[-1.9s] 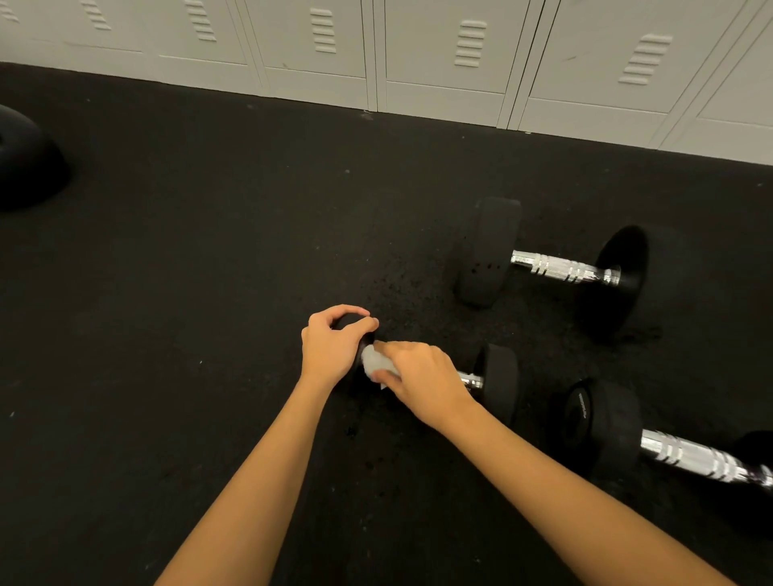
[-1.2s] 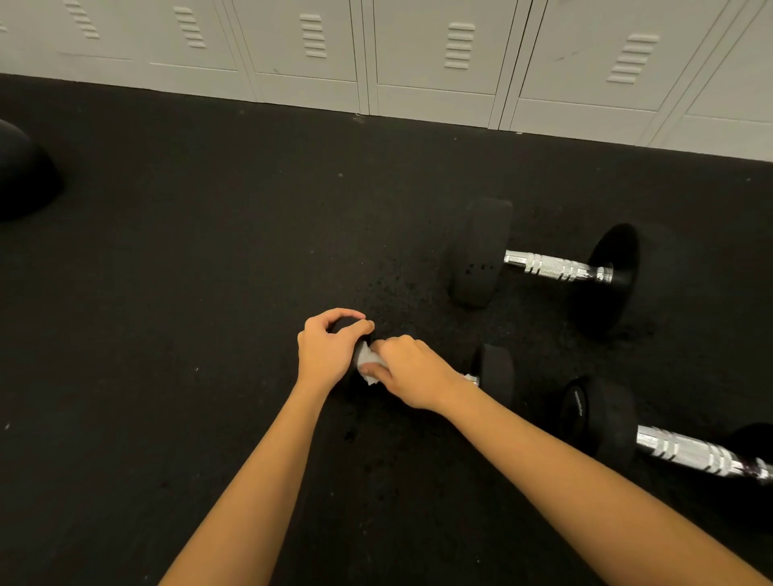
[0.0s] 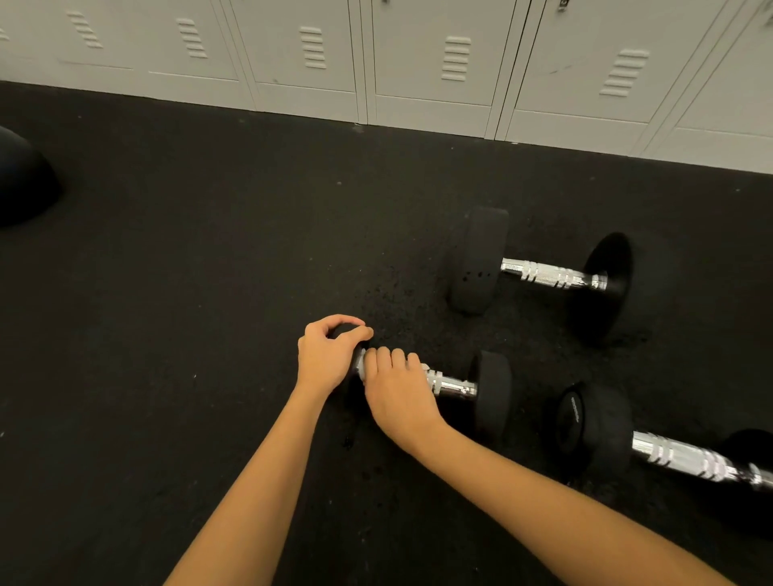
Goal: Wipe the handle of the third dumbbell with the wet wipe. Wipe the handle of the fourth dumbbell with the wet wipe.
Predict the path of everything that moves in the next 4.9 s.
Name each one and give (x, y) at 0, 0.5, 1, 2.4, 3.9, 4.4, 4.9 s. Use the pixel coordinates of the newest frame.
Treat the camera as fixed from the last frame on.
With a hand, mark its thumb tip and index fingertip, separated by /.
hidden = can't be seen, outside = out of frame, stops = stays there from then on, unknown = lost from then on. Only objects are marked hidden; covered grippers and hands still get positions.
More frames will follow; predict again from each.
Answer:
white wet wipe: (361, 364) (366, 367) (375, 359) (415, 358) (466, 392) stops
left hand: (366, 327)/(368, 322) (366, 328)/(367, 322) (368, 327)/(368, 322) (381, 307)/(398, 304) (455, 403)/(463, 364) (456, 397)/(462, 362) (462, 387)/(463, 364)
right hand: (370, 380)/(376, 352) (367, 369)/(370, 362) (368, 356)/(384, 391) (415, 334)/(391, 345) (482, 350)/(507, 330) stops

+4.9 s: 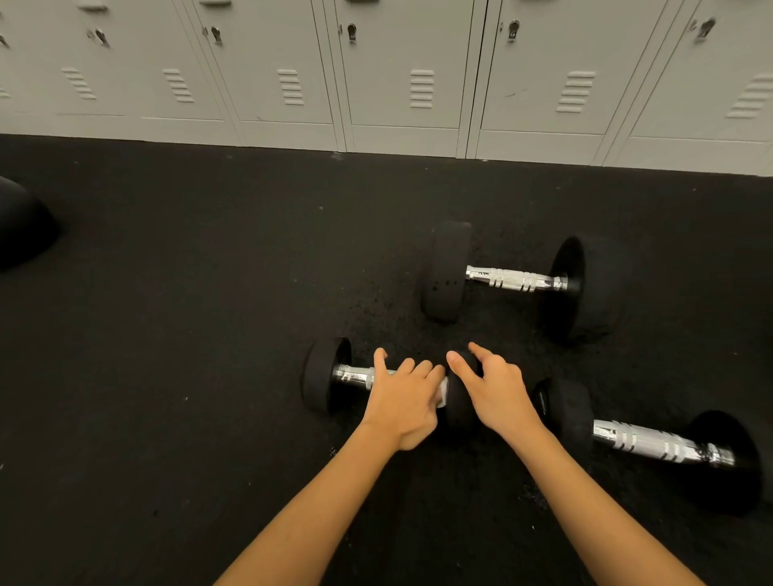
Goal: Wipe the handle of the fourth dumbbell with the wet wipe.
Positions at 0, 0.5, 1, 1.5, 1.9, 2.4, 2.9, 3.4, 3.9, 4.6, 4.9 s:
white wet wipe: (442, 391) (423, 387) (442, 395) (442, 394) (442, 388) (411, 348) (591, 370) (610, 437) (607, 436) (618, 455) (592, 419)
left hand: (437, 390)/(438, 369) (411, 399)/(415, 371) (433, 400)/(438, 371) (429, 404)/(436, 374) (436, 389)/(439, 381) (401, 350)/(411, 342) (558, 374)/(555, 330) (590, 380)/(595, 377) stops
right hand: (450, 350)/(473, 332) (452, 354)/(465, 338) (451, 353)/(463, 338) (451, 352)/(464, 337) (451, 353)/(464, 337) (450, 352)/(465, 333) (597, 356)/(563, 350) (602, 441)/(590, 401) (586, 438)/(578, 399) (579, 401)/(598, 426) (592, 422)/(585, 435)

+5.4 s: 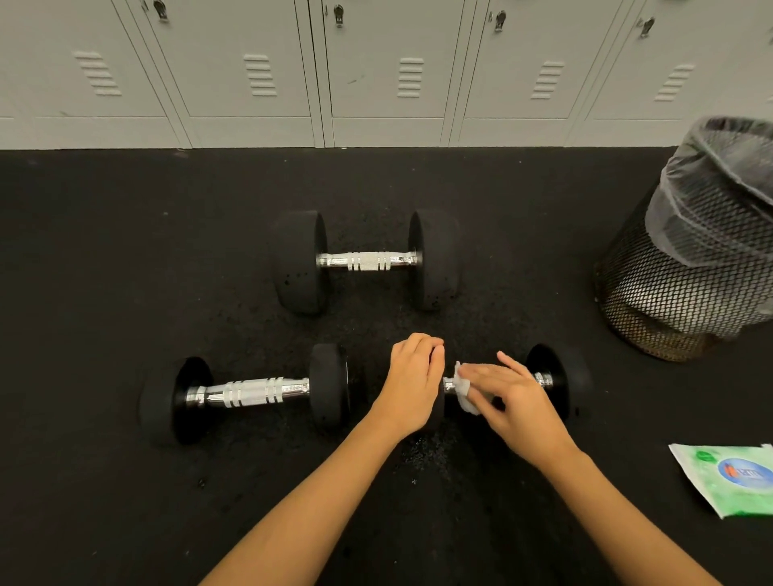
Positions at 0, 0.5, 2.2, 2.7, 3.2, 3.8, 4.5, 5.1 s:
white wet wipe: (465, 389) (458, 386) hidden (505, 386) (520, 385) (513, 389) (518, 427) (518, 433)
left hand: (437, 348)/(444, 336) (437, 349)/(440, 341) (436, 347)/(438, 344) (437, 352)/(443, 342) (437, 350)/(442, 342) (437, 350)/(439, 345) (436, 350)/(440, 346) (457, 345)/(459, 324)
right hand: (468, 393)/(454, 372) (466, 413)/(448, 378) unknown

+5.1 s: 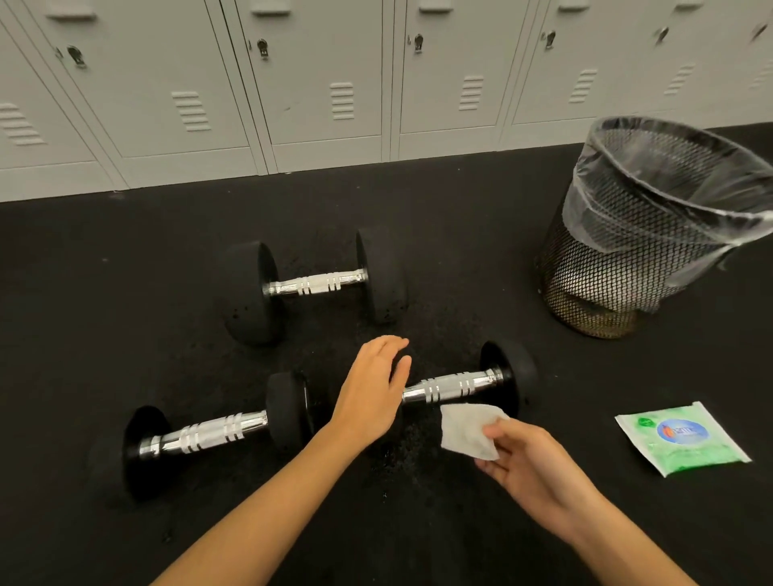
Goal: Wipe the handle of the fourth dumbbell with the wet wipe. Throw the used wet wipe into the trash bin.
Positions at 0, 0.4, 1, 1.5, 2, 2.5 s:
white wet wipe: (471, 430) (472, 381) (483, 314) (586, 194) (736, 100) (675, 180)
left hand: (407, 355)/(409, 334) (475, 348)/(468, 349) (471, 309)/(470, 296) (546, 192)/(538, 182) (613, 149)/(606, 142) (543, 176)/(538, 167)
right hand: (479, 434)/(462, 418) (503, 368)/(466, 360) (503, 308)/(495, 292) (613, 185)/(620, 177) outside (689, 153)/(697, 154)

